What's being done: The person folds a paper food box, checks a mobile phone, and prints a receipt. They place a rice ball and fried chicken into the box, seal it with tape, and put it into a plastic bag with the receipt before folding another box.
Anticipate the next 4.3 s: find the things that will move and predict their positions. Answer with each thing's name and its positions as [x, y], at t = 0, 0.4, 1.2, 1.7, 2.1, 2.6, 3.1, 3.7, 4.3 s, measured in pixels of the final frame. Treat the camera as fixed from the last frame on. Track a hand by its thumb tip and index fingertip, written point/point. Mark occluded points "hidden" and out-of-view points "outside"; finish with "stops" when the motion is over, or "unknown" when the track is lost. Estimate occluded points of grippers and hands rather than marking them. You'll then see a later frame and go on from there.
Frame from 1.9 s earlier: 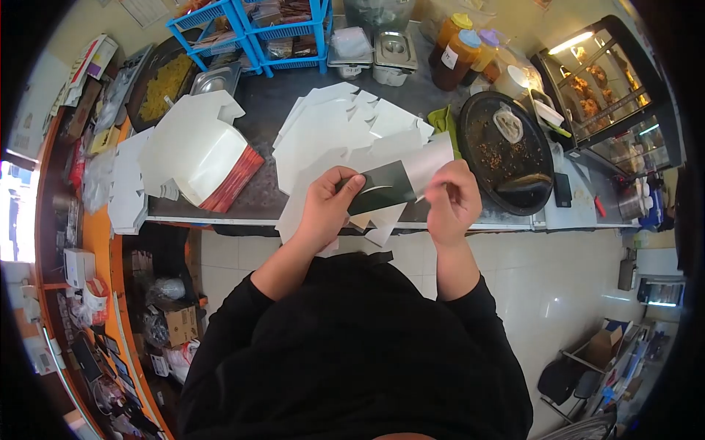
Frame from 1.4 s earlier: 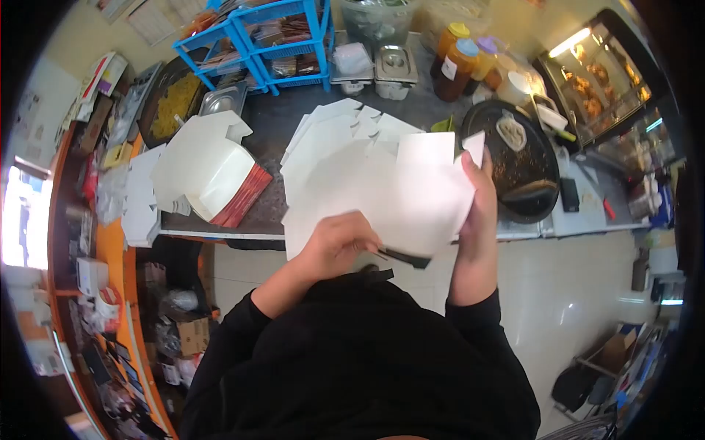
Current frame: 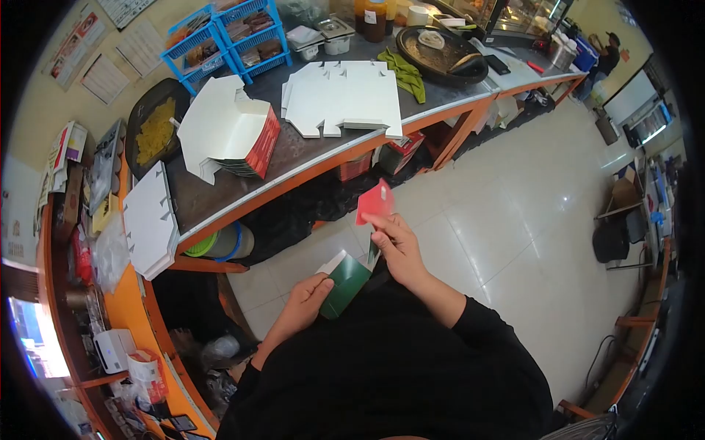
red, green and white paper food box: [355, 258] [351, 248] [394, 185] [376, 175] [296, 98] [218, 114] [227, 130] [218, 123] [218, 123]
red, green and white paper food box: [346, 99] [346, 99] [346, 99] [346, 99] [346, 99] [346, 99] [346, 99] [336, 99] [342, 113]
left hand: [326, 279]/[332, 288] [373, 282]/[368, 270] [332, 188]/[325, 190] [335, 187]/[328, 186] [265, 132]/[275, 141] [237, 162]/[233, 157] [235, 171]/[231, 163] [256, 154]/[251, 146] [370, 105]/[364, 96]
right hand: [371, 236]/[364, 218] [370, 275]/[369, 274] [435, 155]/[410, 131] [408, 141]/[387, 128] [278, 151]/[267, 133] [212, 144]/[213, 141] [212, 163]/[228, 166] [360, 124]/[357, 119] [379, 113]/[373, 116]

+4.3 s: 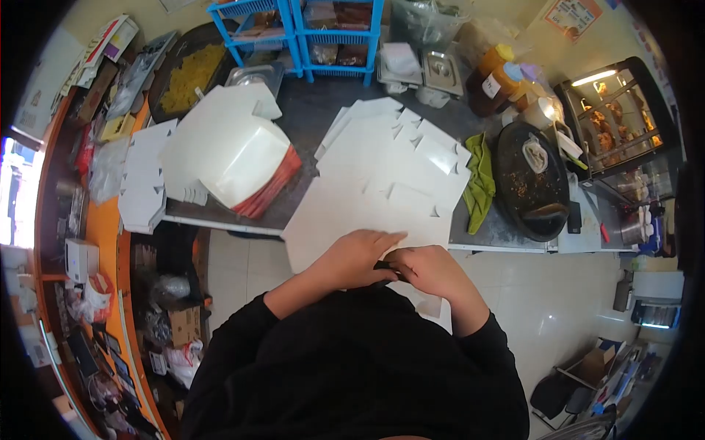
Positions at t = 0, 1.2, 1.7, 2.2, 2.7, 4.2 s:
red, green and white paper food box: [369, 225] [255, 400] [238, 407] [371, 313] [474, 254] [286, 208]
left hand: [397, 262]/[398, 245] [262, 415]/[268, 405] [263, 378]/[276, 375] [396, 349]/[409, 339] [437, 286]/[437, 270] [237, 182]/[253, 181]
right hand: [402, 268]/[395, 264] [334, 377]/[332, 347] [278, 427]/[271, 412] [398, 355]/[421, 326] [473, 261]/[479, 259] [360, 211]/[356, 178]

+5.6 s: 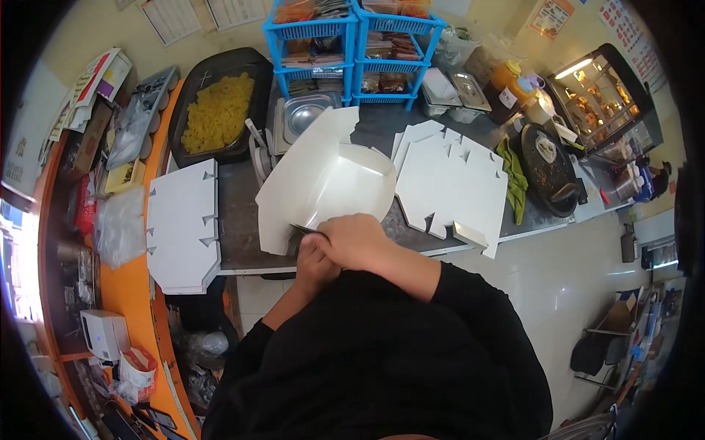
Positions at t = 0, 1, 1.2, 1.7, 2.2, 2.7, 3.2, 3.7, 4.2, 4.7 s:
red, green and white paper food box: [331, 185] [318, 178] stops
red, green and white paper food box: [452, 187] [462, 191] [462, 190] [470, 191] [491, 230] [511, 235] [538, 222] [543, 223] [527, 204] [517, 216]
left hand: [339, 252]/[340, 249] [489, 265]/[498, 256] [510, 257]/[515, 247] [488, 260]/[490, 241] [506, 241]/[498, 240] [529, 243]/[525, 249] [533, 249]/[540, 239] [545, 221]/[547, 214] [528, 236]/[525, 231] [521, 240]/[517, 234]
right hand: [315, 240]/[329, 235] [487, 216]/[485, 213] [483, 221]/[481, 219] [476, 217]/[475, 218] [541, 242]/[537, 231] [535, 243]/[542, 239] [594, 203]/[583, 179] [578, 267]/[569, 249] [562, 224]/[555, 201] [542, 221]/[546, 218]

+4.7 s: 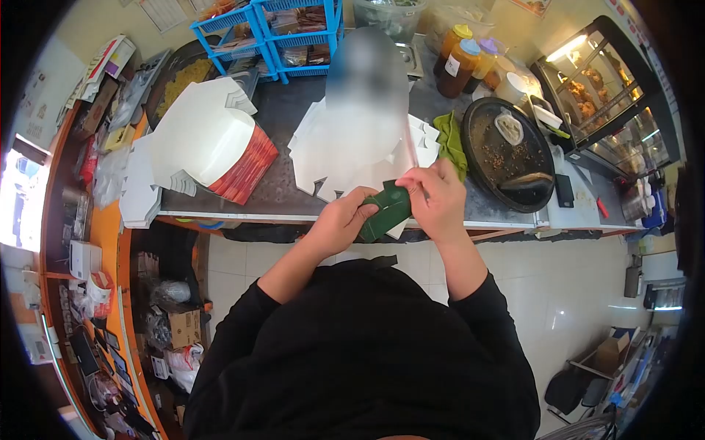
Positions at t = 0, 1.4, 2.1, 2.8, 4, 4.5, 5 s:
red, green and white paper food box: [377, 176] [295, 234] [165, 146] [190, 136] [207, 123] [198, 122] hidden
stack of nested red and white food boxes: [224, 154] [224, 154] [224, 154] hidden [234, 168] [228, 169] [241, 188]
left hand: [375, 207]/[377, 199] [255, 226]/[259, 218] [188, 192]/[180, 170] [207, 196]/[202, 191] [211, 184]/[201, 180] [205, 174]/[187, 169] [216, 172]/[203, 170]
right hand: [405, 183]/[408, 179] [346, 240]/[350, 196] [170, 180]/[173, 160] [191, 176]/[201, 173] [240, 151]/[266, 144] [235, 146]/[261, 148] [240, 157]/[270, 146]

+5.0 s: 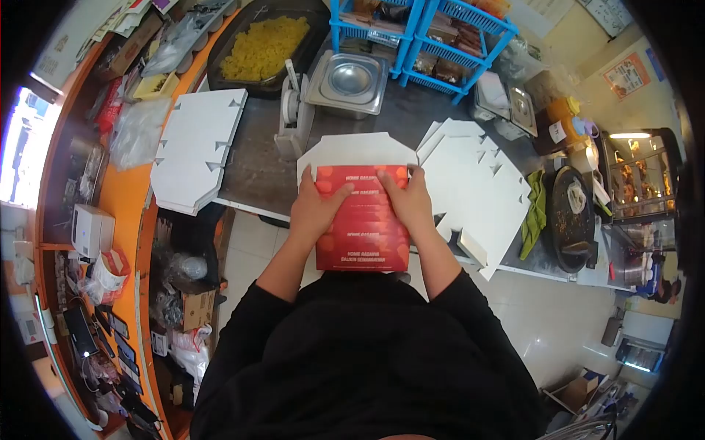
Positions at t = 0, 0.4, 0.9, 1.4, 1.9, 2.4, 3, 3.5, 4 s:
red, green and white paper food box: hidden hidden hidden hidden [351, 169] [327, 127] stops
red, green and white paper food box: [476, 196] [476, 196] [476, 196] [476, 196] [476, 196] [476, 196] [482, 201] [515, 220] [535, 264]
stack of nested red and white food boxes: [361, 207] [361, 207] [362, 208] [362, 206] [355, 182] [332, 158] stops
left hand: [348, 189]/[314, 172] [345, 181]/[320, 168] [351, 196]/[330, 174] [316, 191]/[317, 183] [344, 239]/[307, 190] [309, 218]/[261, 200] [448, 276]/[465, 261] [516, 276]/[534, 261] [518, 270]/[512, 270]
right hand: [382, 177]/[410, 171] [389, 174]/[403, 170] [386, 187]/[406, 180] [407, 194]/[396, 193] [378, 231]/[404, 184] [441, 216]/[442, 199] [474, 258]/[474, 248] [513, 256]/[512, 251] [548, 310]/[559, 303]

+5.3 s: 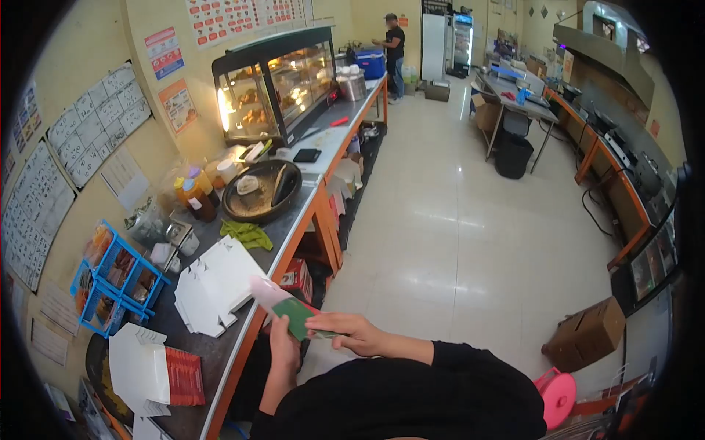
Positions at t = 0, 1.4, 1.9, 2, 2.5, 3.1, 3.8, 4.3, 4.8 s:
red, green and white paper food box: [289, 311] [402, 311] [379, 310] [376, 312] [353, 293] [350, 348] [179, 373] [138, 378] [125, 348]
left hand: [279, 313]/[289, 303] [396, 329]/[396, 332] [385, 333]/[382, 332] [390, 339]/[385, 330] [386, 314]/[376, 295] [319, 375]/[319, 378] [216, 412]/[161, 388] [182, 402]/[131, 398] [177, 407]/[163, 399]
right hand: [328, 346]/[309, 327] [399, 312]/[396, 306] [392, 322]/[391, 319] [389, 330]/[388, 328] [386, 300]/[387, 280] [374, 316]/[357, 306] [213, 352]/[204, 328] [165, 378]/[144, 327] [138, 369]/[139, 363]

